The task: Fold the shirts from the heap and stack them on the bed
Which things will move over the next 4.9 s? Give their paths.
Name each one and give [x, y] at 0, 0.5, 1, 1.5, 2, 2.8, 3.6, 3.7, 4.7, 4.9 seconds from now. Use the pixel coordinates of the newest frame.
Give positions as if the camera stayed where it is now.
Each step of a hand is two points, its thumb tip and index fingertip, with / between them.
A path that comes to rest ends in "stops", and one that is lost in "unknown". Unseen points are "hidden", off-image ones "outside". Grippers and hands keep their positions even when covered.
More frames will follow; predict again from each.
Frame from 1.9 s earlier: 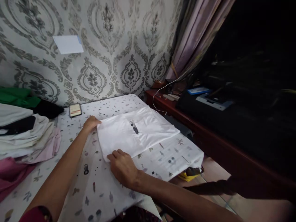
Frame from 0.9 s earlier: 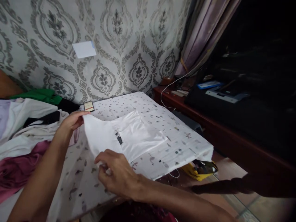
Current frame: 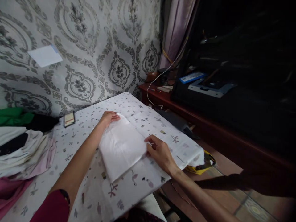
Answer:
white T-shirt with small graphic: [122, 147] [121, 147] [120, 145] [120, 145] [120, 145] [120, 145] [120, 145] [120, 145] [111, 142] [106, 148]
left hand: [117, 115]/[117, 113] [124, 131]/[123, 123] [104, 126]/[103, 121] [130, 170]/[128, 152] [115, 203]/[117, 175] [92, 133]/[93, 132] [96, 123]/[95, 127] [91, 123]/[90, 126] [91, 159]/[95, 157] [77, 156]/[86, 155]
right hand: [148, 145]/[144, 142] [128, 129]/[122, 128] [115, 124]/[114, 119] stops

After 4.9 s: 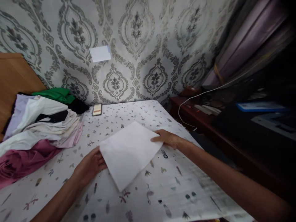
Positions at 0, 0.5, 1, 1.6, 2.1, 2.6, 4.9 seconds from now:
white T-shirt with small graphic: [129, 151] [138, 128] [146, 103] stops
white shirt with dark zigzag stripes: [56, 129] [56, 129] [56, 129] [56, 129] [56, 129] [55, 132] [98, 154]
left hand: [102, 146]/[108, 148] [119, 129]/[121, 120] [133, 104]/[130, 101] [134, 109]/[134, 107] [124, 125]/[125, 124] [54, 132]/[59, 132] [141, 195]/[146, 191]
right hand: [150, 138]/[150, 136] [159, 117]/[159, 116] [162, 100]/[162, 100] [164, 106]/[164, 104] [144, 123]/[142, 124] [124, 170]/[118, 166] [127, 162]/[123, 160]

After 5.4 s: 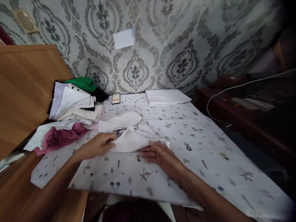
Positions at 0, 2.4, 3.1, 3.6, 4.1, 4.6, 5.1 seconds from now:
white shirt with dark zigzag stripes: [131, 133] [142, 129] [146, 129] [144, 140] [143, 142] [143, 144] [144, 145]
left hand: [116, 144]/[113, 147] [105, 130]/[106, 127] [101, 142]/[98, 140] [108, 164]/[100, 159] [101, 169]/[97, 160] [141, 180]/[145, 181] [166, 189]/[176, 187]
right hand: [147, 140]/[146, 146] [189, 128]/[193, 130] [214, 158]/[222, 161] [197, 196]/[216, 210] outside outside outside

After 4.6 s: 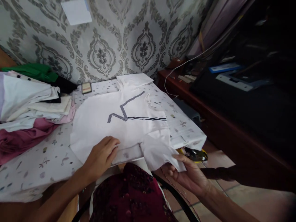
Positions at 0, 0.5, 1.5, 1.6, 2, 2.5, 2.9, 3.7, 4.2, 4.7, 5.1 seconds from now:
left hand: [117, 146]/[120, 146] [136, 146]/[143, 143] [99, 96]/[100, 94] [97, 96]/[99, 95] [96, 94]/[97, 95] [92, 108]/[96, 110] [89, 107]/[94, 108] [87, 108]/[91, 108] [87, 108]/[90, 108] [123, 101]/[124, 99] [116, 111]/[121, 102]
right hand: [171, 156]/[172, 155] [165, 153]/[173, 161] [129, 83]/[129, 83] [128, 84]/[129, 82] [131, 79]/[132, 76] [146, 109]/[145, 109] [145, 108]/[145, 111] [150, 94]/[146, 94] [151, 92]/[150, 93] [136, 104]/[137, 103] [133, 112]/[131, 106]

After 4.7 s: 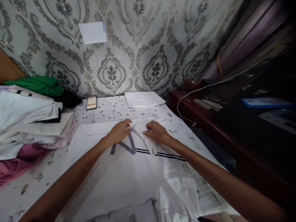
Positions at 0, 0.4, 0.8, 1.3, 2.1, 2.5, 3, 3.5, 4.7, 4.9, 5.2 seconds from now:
white shirt with dark zigzag stripes: [129, 159] [128, 162] [130, 161] [129, 161] [128, 158] [126, 160] [128, 158] [121, 147] [125, 146] [126, 147] [124, 143]
left hand: [131, 129]/[132, 124] [120, 139]/[128, 128] [121, 140]/[127, 140] [125, 133]/[129, 129] [95, 142]/[91, 131] [85, 221]/[88, 205] [69, 195]/[72, 190] [80, 172]/[82, 167] [79, 161]/[77, 159] [95, 149]/[94, 145] [133, 130]/[132, 129]
right hand: [145, 132]/[147, 131] [143, 148]/[141, 138] [159, 151]/[152, 151] [147, 130]/[145, 126] [156, 130]/[155, 122] outside [201, 208]/[198, 203] [179, 140]/[176, 142] [188, 163]/[189, 167] [180, 151]/[176, 147] [155, 131]/[149, 126]

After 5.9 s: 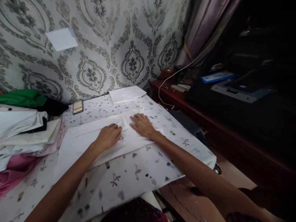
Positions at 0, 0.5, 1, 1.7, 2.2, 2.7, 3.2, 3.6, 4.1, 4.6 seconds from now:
white shirt with dark zigzag stripes: [112, 137] [111, 136] [109, 139] [105, 142] [108, 139] [112, 136] [112, 136] [123, 134] stops
left hand: [120, 133]/[120, 135] [120, 137]/[119, 137] [98, 155]/[100, 146] [66, 159]/[68, 157] [71, 146]/[73, 143] [74, 130]/[73, 129] [75, 122]/[78, 119] [108, 115]/[105, 117] [107, 117]/[105, 117] [106, 117]/[105, 117]
right hand: [131, 124]/[130, 118] [134, 123]/[130, 119] [162, 137]/[158, 132] [132, 144]/[129, 141] [79, 179]/[80, 175] [74, 179]/[68, 176] [79, 164]/[74, 163] [105, 161]/[106, 152] [109, 147]/[109, 148] [116, 132]/[118, 127]

